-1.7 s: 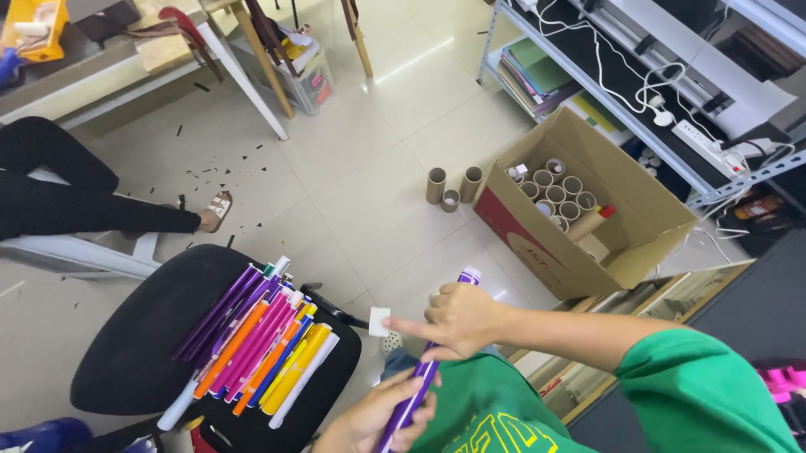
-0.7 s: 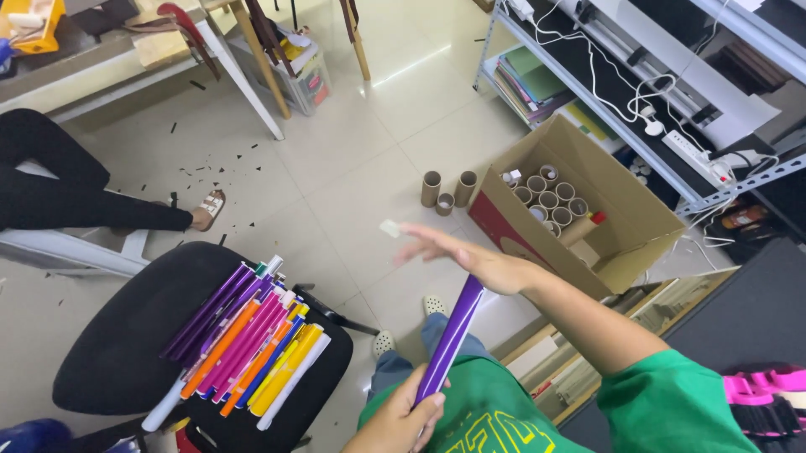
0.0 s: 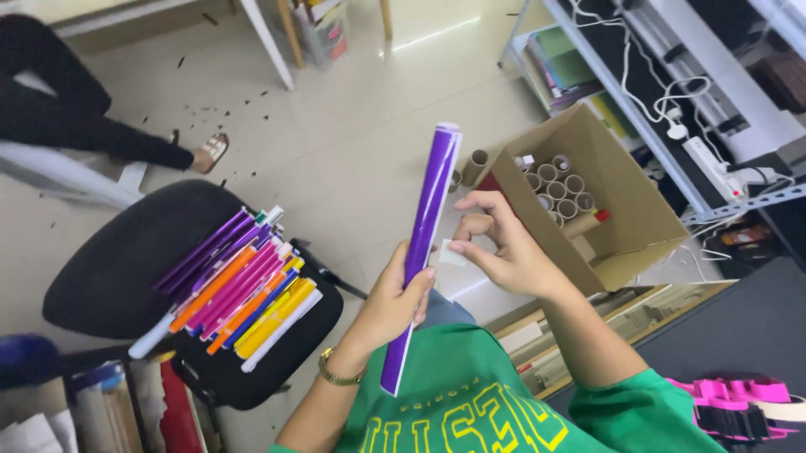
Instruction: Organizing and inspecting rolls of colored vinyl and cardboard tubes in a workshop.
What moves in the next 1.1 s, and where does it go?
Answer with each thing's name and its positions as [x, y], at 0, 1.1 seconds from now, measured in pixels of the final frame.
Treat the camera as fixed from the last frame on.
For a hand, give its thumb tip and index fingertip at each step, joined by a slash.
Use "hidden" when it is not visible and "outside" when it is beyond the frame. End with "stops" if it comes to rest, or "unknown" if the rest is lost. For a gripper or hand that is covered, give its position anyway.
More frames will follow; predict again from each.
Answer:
piece of masking tape: [451, 252] [427, 260]
right hand: [456, 246]/[456, 206] [415, 278]/[439, 219]

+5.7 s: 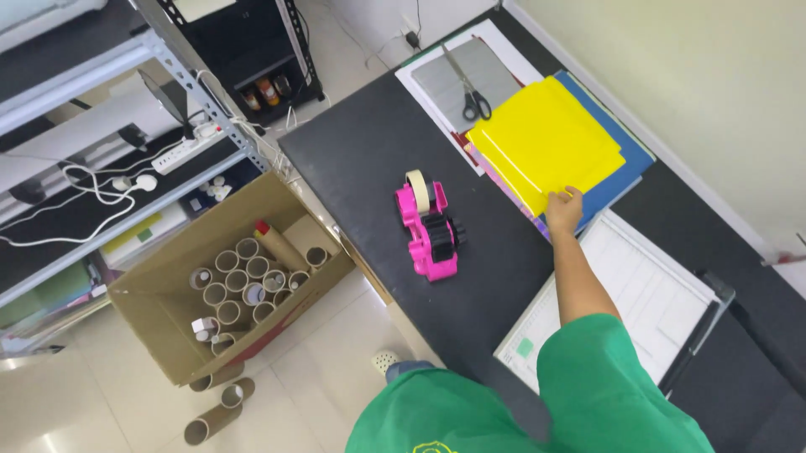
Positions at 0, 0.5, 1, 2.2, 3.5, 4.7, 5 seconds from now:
yellow vinyl sheet: [544, 145] [543, 146] [561, 173] outside outside outside outside
right hand: [553, 189]/[569, 183] [549, 187]/[556, 153] [599, 147]/[597, 165] outside outside outside outside

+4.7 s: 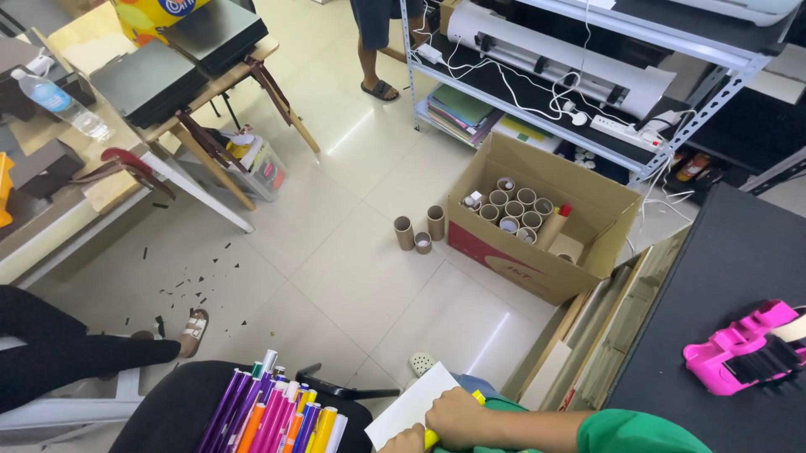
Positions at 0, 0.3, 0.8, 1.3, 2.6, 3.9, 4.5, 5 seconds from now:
yellow vinyl sheet: [422, 413] [420, 408] [427, 399] [426, 395] [440, 399] [417, 419] [411, 409] [401, 318]
right hand: [438, 431]/[444, 430] [427, 426]/[430, 424] [430, 418]/[438, 422] [434, 415]/[438, 416] [426, 418]/[426, 420] [421, 426]/[426, 414] [408, 406]/[411, 407] [395, 343]/[415, 351]

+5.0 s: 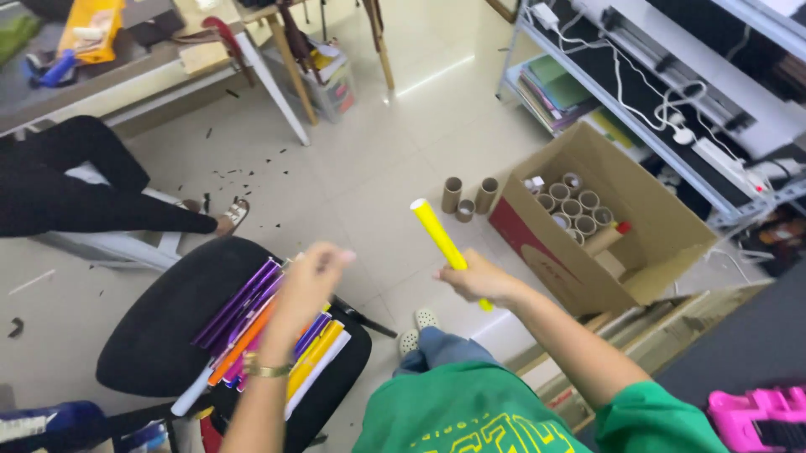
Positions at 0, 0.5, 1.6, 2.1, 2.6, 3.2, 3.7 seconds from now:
yellow vinyl sheet: [451, 253] [398, 309] [364, 309] [384, 305] [397, 361] [431, 319] [445, 319]
left hand: [353, 253]/[345, 257] [388, 254]/[393, 294] [337, 273]/[341, 306] [352, 266]/[354, 299] [398, 331]/[416, 378] [432, 332]/[430, 352] [443, 340]/[440, 351]
right hand: [437, 274]/[455, 286] [396, 345]/[409, 347] [405, 312]/[398, 269] [391, 320]/[403, 311] [427, 364]/[432, 335] [521, 200]/[453, 195] [521, 248]/[417, 241]

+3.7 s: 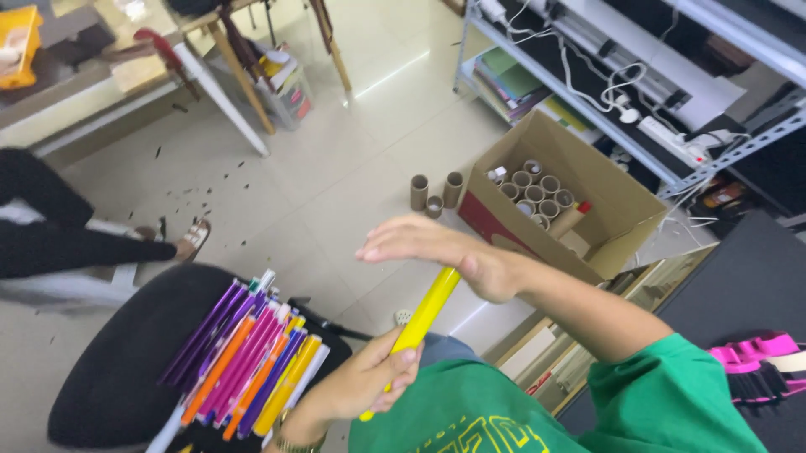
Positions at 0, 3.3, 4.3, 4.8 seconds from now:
yellow vinyl sheet: [413, 333] hidden [463, 273] [450, 278]
piece of masking tape: hidden [732, 389] [484, 276] [450, 289]
right hand: [473, 260]/[372, 261] [746, 396]/[757, 397] [489, 278]/[501, 234] [451, 284]/[463, 246]

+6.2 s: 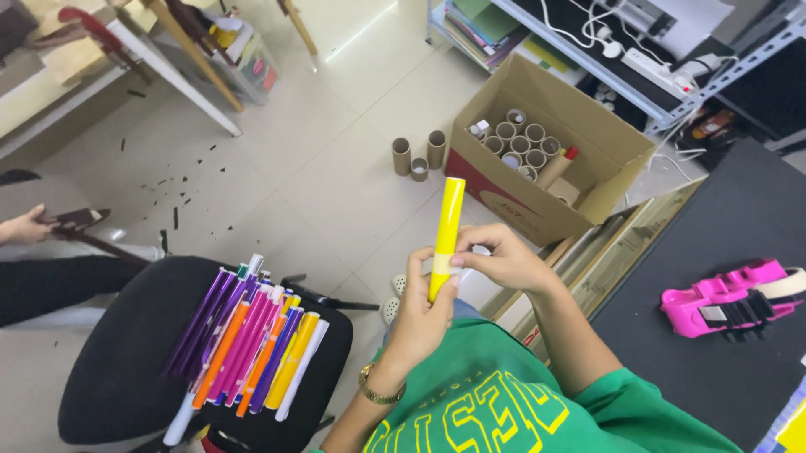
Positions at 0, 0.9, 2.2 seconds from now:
yellow vinyl sheet: [445, 254] [443, 281] [333, 330]
piece of masking tape: [445, 263] [441, 285] [332, 329]
left hand: [450, 281]/[439, 253] [430, 270]/[460, 262] [323, 326]/[342, 326]
right hand: [444, 258]/[452, 265] [448, 283]/[440, 269] [408, 297]/[409, 298]

